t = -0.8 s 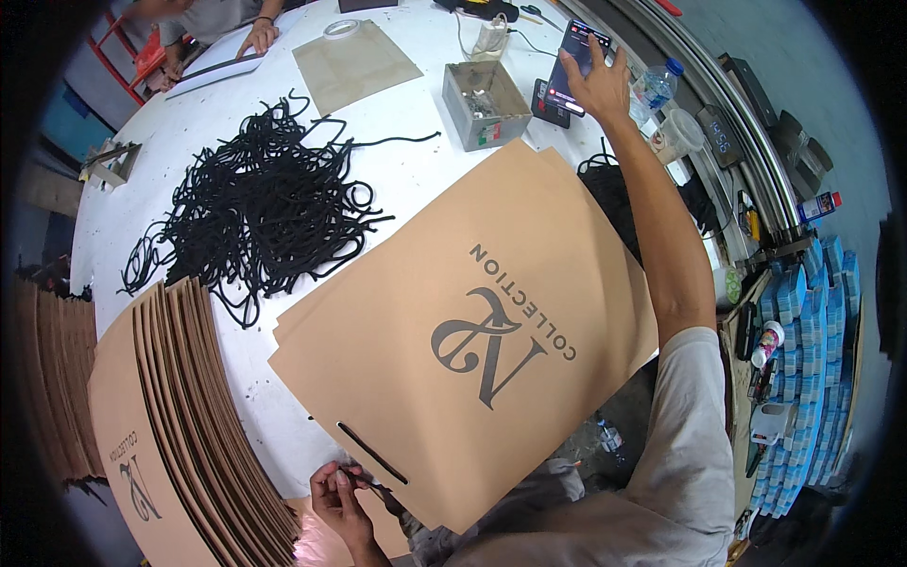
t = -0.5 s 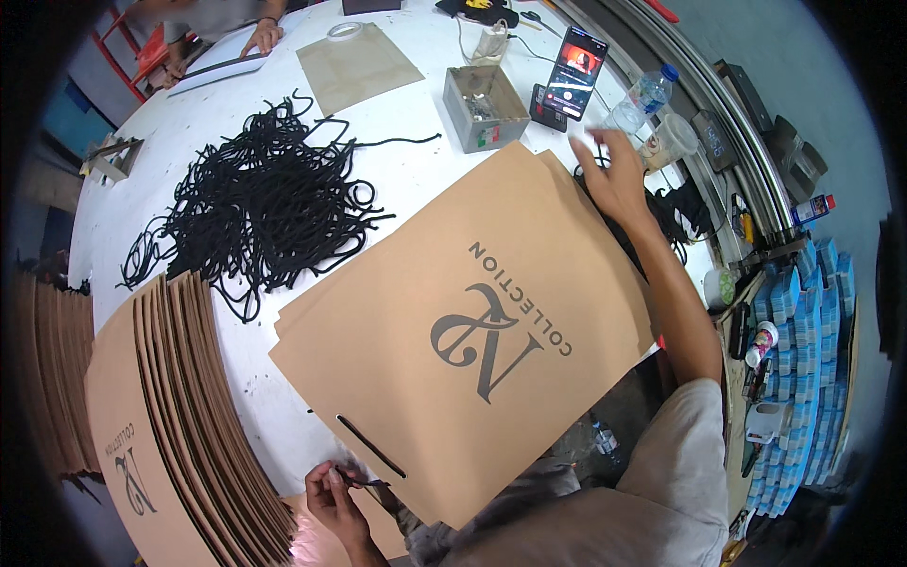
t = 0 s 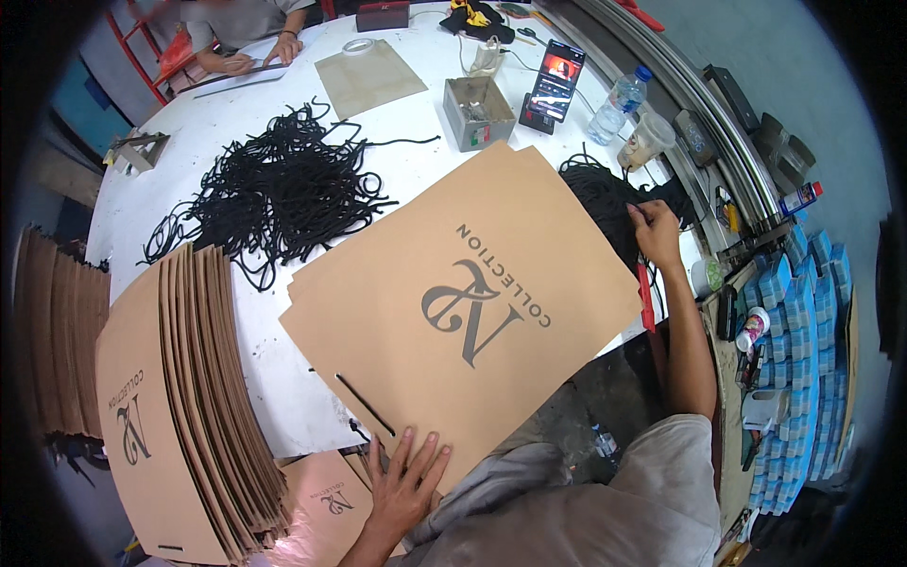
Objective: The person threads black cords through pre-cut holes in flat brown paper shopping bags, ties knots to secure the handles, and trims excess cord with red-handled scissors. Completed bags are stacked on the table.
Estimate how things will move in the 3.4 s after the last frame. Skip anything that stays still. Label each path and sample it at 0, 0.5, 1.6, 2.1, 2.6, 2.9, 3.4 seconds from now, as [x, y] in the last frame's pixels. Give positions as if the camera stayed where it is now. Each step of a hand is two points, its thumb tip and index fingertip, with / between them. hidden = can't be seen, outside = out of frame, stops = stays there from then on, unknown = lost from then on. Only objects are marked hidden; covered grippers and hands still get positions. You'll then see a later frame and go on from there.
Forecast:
brown paper shopping bag: [465, 305] [416, 276] [479, 327] [477, 332] [475, 324] [476, 314] [463, 327]
black handle cord: hidden [682, 147] [483, 313] [472, 324] [484, 321] [480, 327] [469, 341]
left hand: [449, 484]/[445, 456] [229, 501]/[233, 468] [363, 403]/[338, 390] [353, 412]/[340, 399] [358, 396]/[326, 366] [351, 394]/[333, 370] [347, 400]/[332, 383]
right hand: [630, 207]/[634, 206] [713, 168]/[700, 161] [371, 380]/[366, 372] [359, 389]/[360, 381] [362, 376]/[362, 372] [362, 370]/[361, 350] [537, 123]/[558, 101]

